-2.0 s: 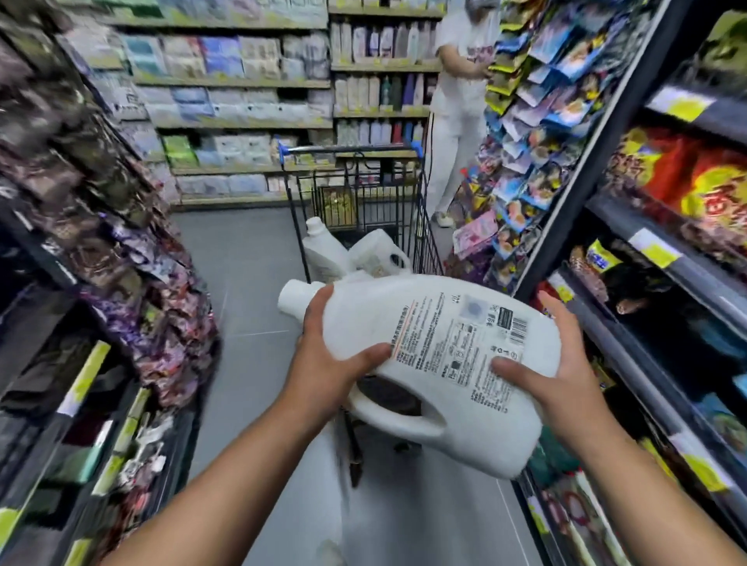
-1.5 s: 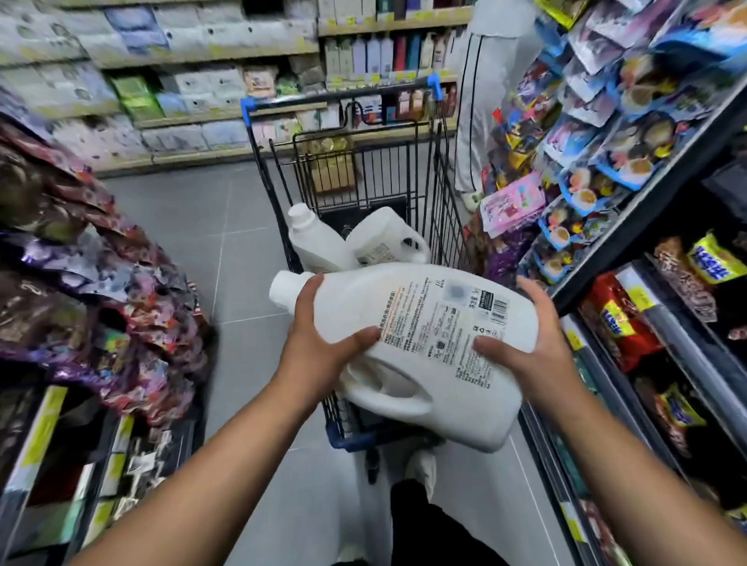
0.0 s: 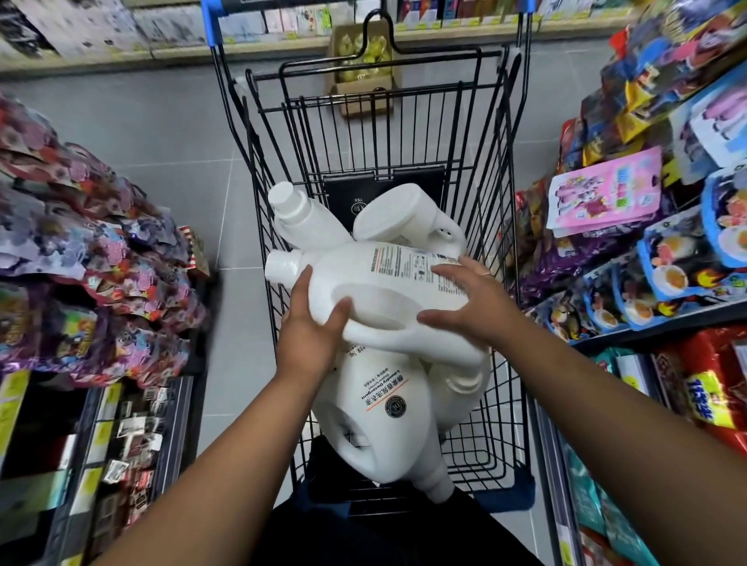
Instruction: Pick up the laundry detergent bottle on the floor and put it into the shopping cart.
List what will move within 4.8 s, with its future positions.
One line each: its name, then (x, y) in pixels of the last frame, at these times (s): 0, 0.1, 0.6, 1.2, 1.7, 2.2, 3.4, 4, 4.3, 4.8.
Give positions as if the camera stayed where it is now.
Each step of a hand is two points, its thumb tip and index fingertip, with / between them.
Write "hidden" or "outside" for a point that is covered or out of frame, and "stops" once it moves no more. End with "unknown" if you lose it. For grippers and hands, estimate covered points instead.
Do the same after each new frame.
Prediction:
white laundry detergent bottle: (383, 298) (385, 283) (391, 284) (412, 292) (412, 292) hidden hidden hidden hidden hidden
left hand: (350, 297)/(312, 265) (347, 292)/(320, 264) (366, 329)/(342, 282) (426, 429)/(445, 341) unknown
right hand: (419, 322)/(432, 268) (417, 335)/(430, 275) (420, 348)/(441, 287) (495, 487)/(598, 442) unknown

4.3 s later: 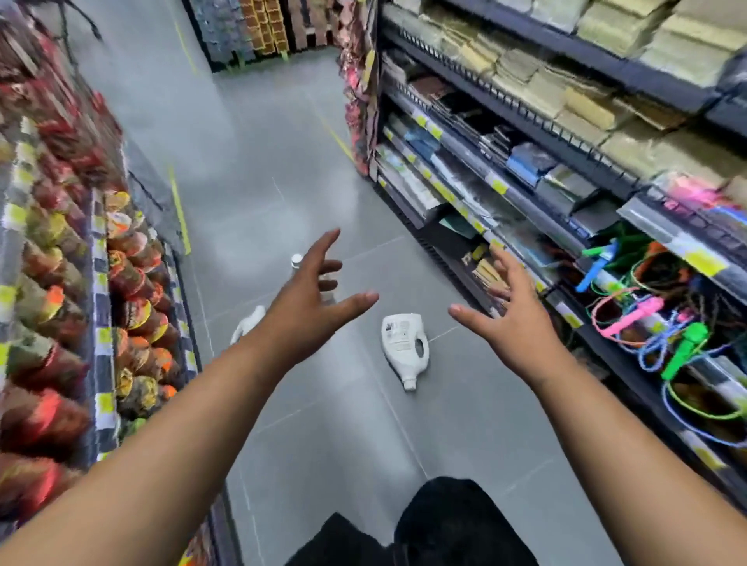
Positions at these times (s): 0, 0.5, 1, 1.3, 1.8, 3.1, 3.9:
white laundry detergent bottle: (405, 348) (405, 348) (405, 348) (405, 348) (405, 348) (420, 332) (573, 288)
left hand: (374, 289)/(338, 224) (407, 198)/(396, 157) (429, 205)/(437, 185) (431, 241)/(443, 221) (406, 319)/(419, 303) (413, 319)/(427, 303) (564, 257)/(626, 223)
right hand: (450, 308)/(490, 245) (446, 229)/(481, 193) (454, 228)/(490, 215) (447, 266)/(479, 257) (413, 336)/(437, 334) (418, 342)/(443, 338) (562, 315)/(651, 325)

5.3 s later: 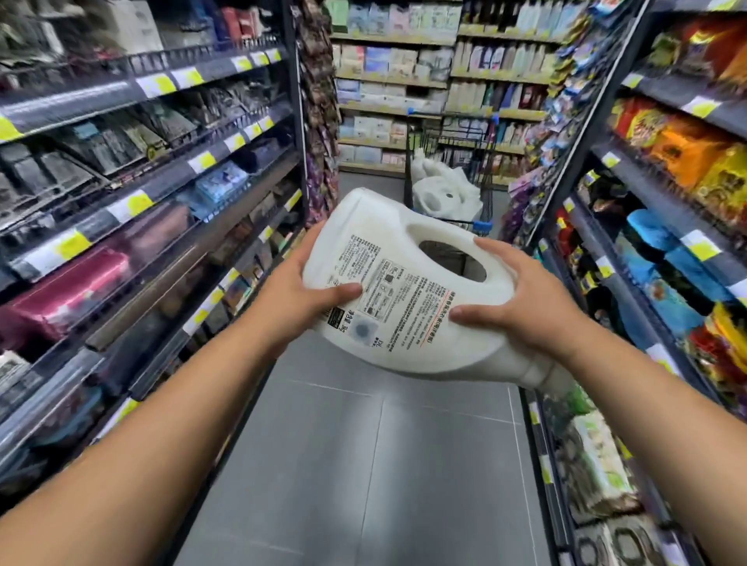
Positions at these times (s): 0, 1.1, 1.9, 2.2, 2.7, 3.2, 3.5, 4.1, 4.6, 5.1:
white laundry detergent bottle: (418, 298) (442, 144) (445, 151) (445, 160) (456, 166) (466, 160) (466, 160) hidden hidden hidden
left hand: (358, 287)/(343, 221) (423, 142)/(421, 124) (434, 146)/(437, 133) (437, 153)/(435, 144) (443, 159)/(443, 152) (460, 153)/(466, 146) (473, 147)/(484, 138) (503, 166)/(536, 143) (532, 288)/(603, 277) outside
right hand: (447, 313)/(466, 234) (452, 144)/(463, 130) (452, 154)/(465, 149) (452, 166)/(465, 157) (455, 167)/(469, 164) (467, 158)/(487, 154) (477, 149)/(501, 146) (498, 179)/(534, 177) (483, 290)/(493, 275) outside

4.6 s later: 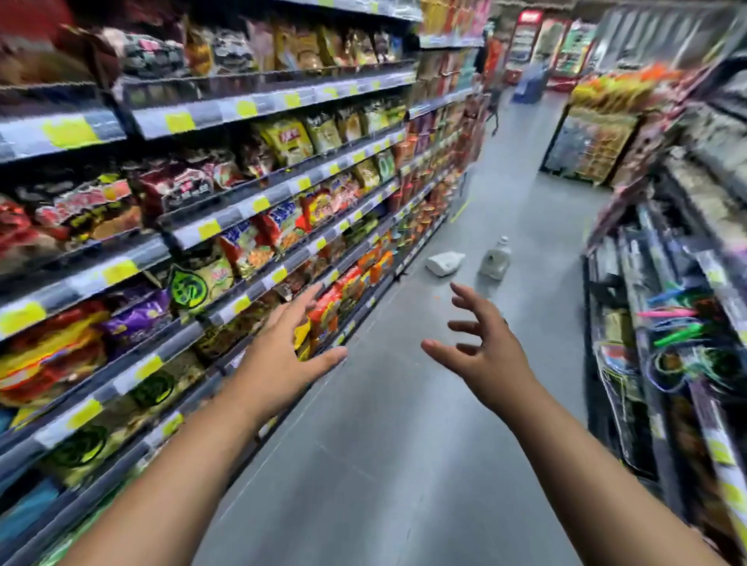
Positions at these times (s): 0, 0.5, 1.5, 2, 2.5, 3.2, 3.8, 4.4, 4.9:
white laundry detergent bottle: (496, 260) (496, 260) (496, 260) (496, 260) (496, 260) (496, 260) (498, 259) (523, 242) (576, 184)
left hand: (353, 338)/(329, 270) (474, 209)/(472, 166) (504, 157)/(503, 141) (529, 149)/(527, 134) (528, 159)/(528, 150) (512, 221)/(513, 213) (508, 244)/(510, 232) (530, 219)/(529, 217) (583, 155)/(580, 151)
right hand: (426, 335)/(458, 278) (519, 225)/(551, 190) (534, 169)/(550, 158) (545, 160)/(557, 152) (539, 170)/(552, 167) (515, 227)/(529, 227) (499, 250)/(513, 249) (524, 225)/(533, 227) (571, 157)/(588, 163)

